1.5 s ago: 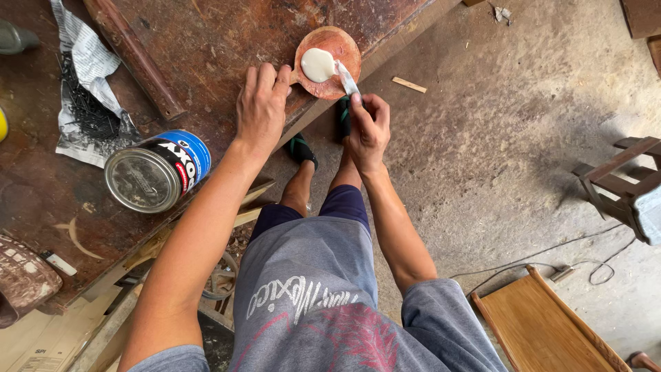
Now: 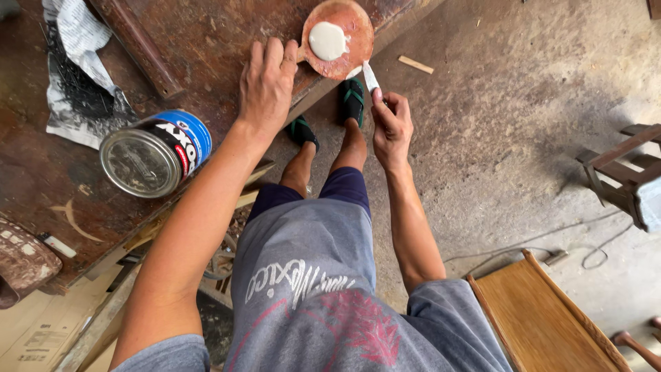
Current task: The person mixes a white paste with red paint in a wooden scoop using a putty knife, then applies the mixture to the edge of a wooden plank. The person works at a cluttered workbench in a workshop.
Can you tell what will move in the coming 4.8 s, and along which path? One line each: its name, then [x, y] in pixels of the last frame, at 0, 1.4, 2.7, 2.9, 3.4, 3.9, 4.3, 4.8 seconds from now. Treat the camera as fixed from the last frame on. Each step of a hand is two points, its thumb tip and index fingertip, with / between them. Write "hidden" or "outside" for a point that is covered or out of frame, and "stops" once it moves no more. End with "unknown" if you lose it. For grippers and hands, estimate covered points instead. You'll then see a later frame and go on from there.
metal knife with dark handle: [374, 86] [375, 81] [350, 53] [350, 58] [368, 64] [368, 56] [374, 81] [385, 89]
round orange scoop with handle: [338, 39] [325, 44] [316, 46] [317, 47] [314, 48] [315, 34] [327, 30] [333, 20]
left hand: [289, 64]/[289, 38] [282, 60]/[281, 45] [278, 60]/[276, 51] [279, 62]/[278, 54] [280, 61]/[278, 56] [286, 64]/[283, 54] [295, 65]/[291, 47] [298, 53]/[294, 42]
right hand: [376, 108]/[373, 90] [384, 97]/[382, 82] [361, 67]/[358, 50] [362, 71]/[359, 55] [381, 88]/[374, 71] [377, 71]/[379, 62] [378, 92]/[377, 78] [386, 97]/[388, 81]

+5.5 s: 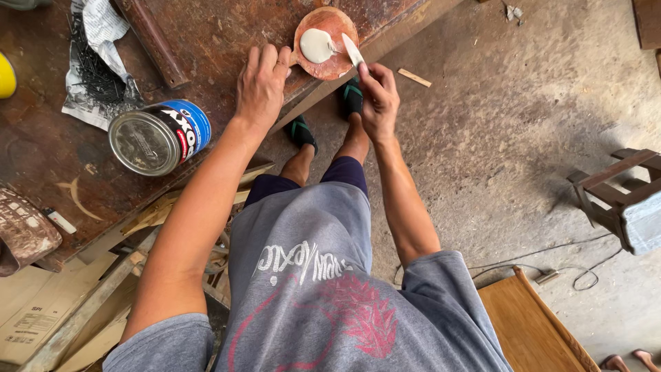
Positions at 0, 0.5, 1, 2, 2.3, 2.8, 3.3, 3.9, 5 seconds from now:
metal knife with dark handle: [357, 59] [372, 86] [355, 97] [343, 62] [414, 52] [376, 32] [281, 66] [317, 50] hidden
round orange scoop with handle: [325, 43] [324, 45] [321, 47] [326, 39] [304, 44] [288, 64] stops
blue and black epoxy can: [162, 136] [162, 136] [162, 136] [162, 136] [162, 136] [194, 156] [190, 162] [194, 149] [210, 160]
round metal can lid: [142, 144] [142, 144] [142, 144] [142, 144] [142, 144] [172, 168] [168, 175] [146, 182] [110, 199]
left hand: [285, 67]/[285, 48] [282, 65]/[281, 46] [276, 61]/[275, 49] [284, 58]/[282, 48] [272, 71]/[268, 60] [202, 170]/[134, 164] [196, 191]/[134, 172] [116, 199]/[130, 172] [230, 188]/[150, 186]
right hand: [362, 85]/[360, 70] [383, 99]/[385, 88] [360, 104]/[361, 94] [360, 77]/[351, 60] [425, 72]/[424, 64] [377, 56]/[374, 37] [292, 84]/[281, 73] [325, 72]/[314, 51] [211, 186]/[200, 177]

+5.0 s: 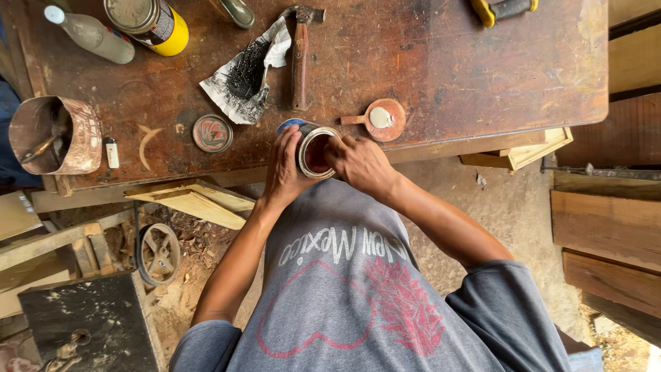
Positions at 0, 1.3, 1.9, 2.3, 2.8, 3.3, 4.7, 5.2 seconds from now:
metal knife with dark handle: hidden [339, 144] [340, 135] [345, 144] [366, 146] [414, 123] [421, 117] [422, 115]
blue and black epoxy can: [310, 147] [306, 122] [312, 126] [314, 128] [324, 128] stops
left hand: [327, 172]/[297, 132] [328, 148]/[277, 114] [327, 148]/[276, 110] [327, 150]/[282, 112] [336, 152]/[297, 110] [337, 147]/[303, 105] [339, 149]/[304, 115] [339, 150]/[302, 115]
right hand: [339, 159]/[332, 149] [348, 158]/[354, 144] [353, 153]/[357, 142] [355, 157]/[358, 140] [371, 162]/[377, 142] [422, 132]/[420, 126] [436, 137]/[421, 119] [436, 135]/[421, 119]

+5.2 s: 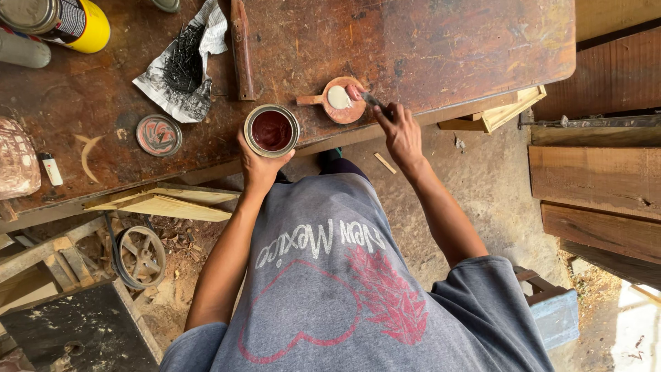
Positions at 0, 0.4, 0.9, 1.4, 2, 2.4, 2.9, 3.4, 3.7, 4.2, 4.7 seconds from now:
metal knife with dark handle: [374, 102] [342, 124] [351, 125] [359, 125] [385, 106] [382, 110] [386, 109] [383, 113] stops
blue and black epoxy can: [271, 131] [292, 136] [291, 137] [294, 131] [266, 135] [91, 96] stops
round metal can lid: [159, 135] [159, 135] [159, 135] [159, 135] [159, 135] [159, 135] [170, 135] [45, 107] [70, 94] [46, 98] [56, 84]
left hand: [292, 152]/[246, 123] [305, 154]/[269, 122] [307, 158]/[276, 124] [304, 150]/[264, 118] [290, 156]/[241, 126] [124, 98]/[57, 100] [207, 139]/[147, 126] [83, 105]/[20, 111] [108, 106]/[67, 107] [64, 96]/[51, 94] [295, 106]/[298, 101]
right hand: [391, 121]/[372, 107] [366, 136]/[355, 126] [305, 154]/[306, 148] [375, 133]/[373, 124] [395, 112]/[394, 102] [396, 122]/[390, 113] [395, 119]/[388, 110] [396, 122]/[390, 113] [395, 122]/[388, 113] [392, 121]/[383, 113] [390, 120]/[388, 114]

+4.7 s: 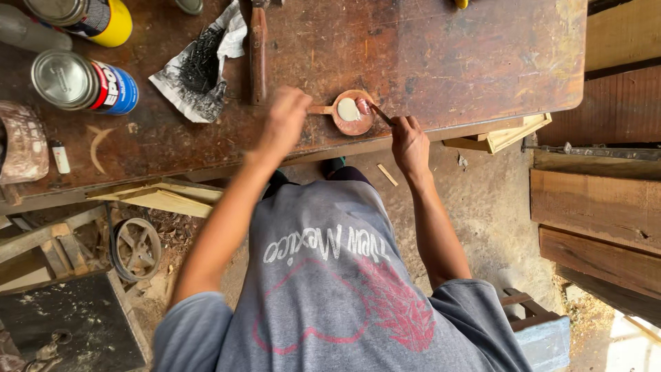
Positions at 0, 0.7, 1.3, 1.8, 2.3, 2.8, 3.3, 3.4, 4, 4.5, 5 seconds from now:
metal knife with dark handle: [384, 118] [383, 120] [371, 122] [356, 131] [367, 119] [367, 108] [370, 106] [375, 104] stops
left hand: [302, 106]/[305, 101] [329, 123]/[331, 113] [329, 120]/[327, 115] [329, 117]/[328, 111] [330, 115]/[327, 112] [329, 112]/[327, 108] [328, 112]/[327, 110] stops
right hand: [395, 126]/[393, 121] [394, 125]/[395, 123] [376, 132]/[378, 129] [358, 137]/[359, 138] [372, 129]/[370, 125] [374, 113]/[367, 111] [384, 112]/[377, 111] [389, 111]/[385, 108] [386, 120]/[382, 116] [383, 110]/[378, 106] [386, 116]/[380, 113]

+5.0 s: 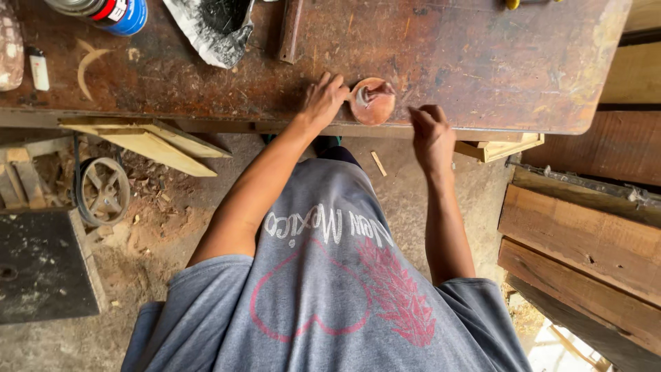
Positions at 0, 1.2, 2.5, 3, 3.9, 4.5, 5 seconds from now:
metal knife with dark handle: [403, 104] [380, 116] [387, 108] [396, 120] [395, 100] [403, 90] [392, 89]
round orange scoop with handle: [372, 101] [369, 100] [374, 112] [377, 96] [376, 85] stops
right hand: [412, 116]/[407, 111] [394, 116]/[388, 112] [403, 103]/[394, 101] [409, 125]/[405, 117] [407, 106]/[398, 99] [412, 100]/[403, 103] [404, 102]/[397, 100]

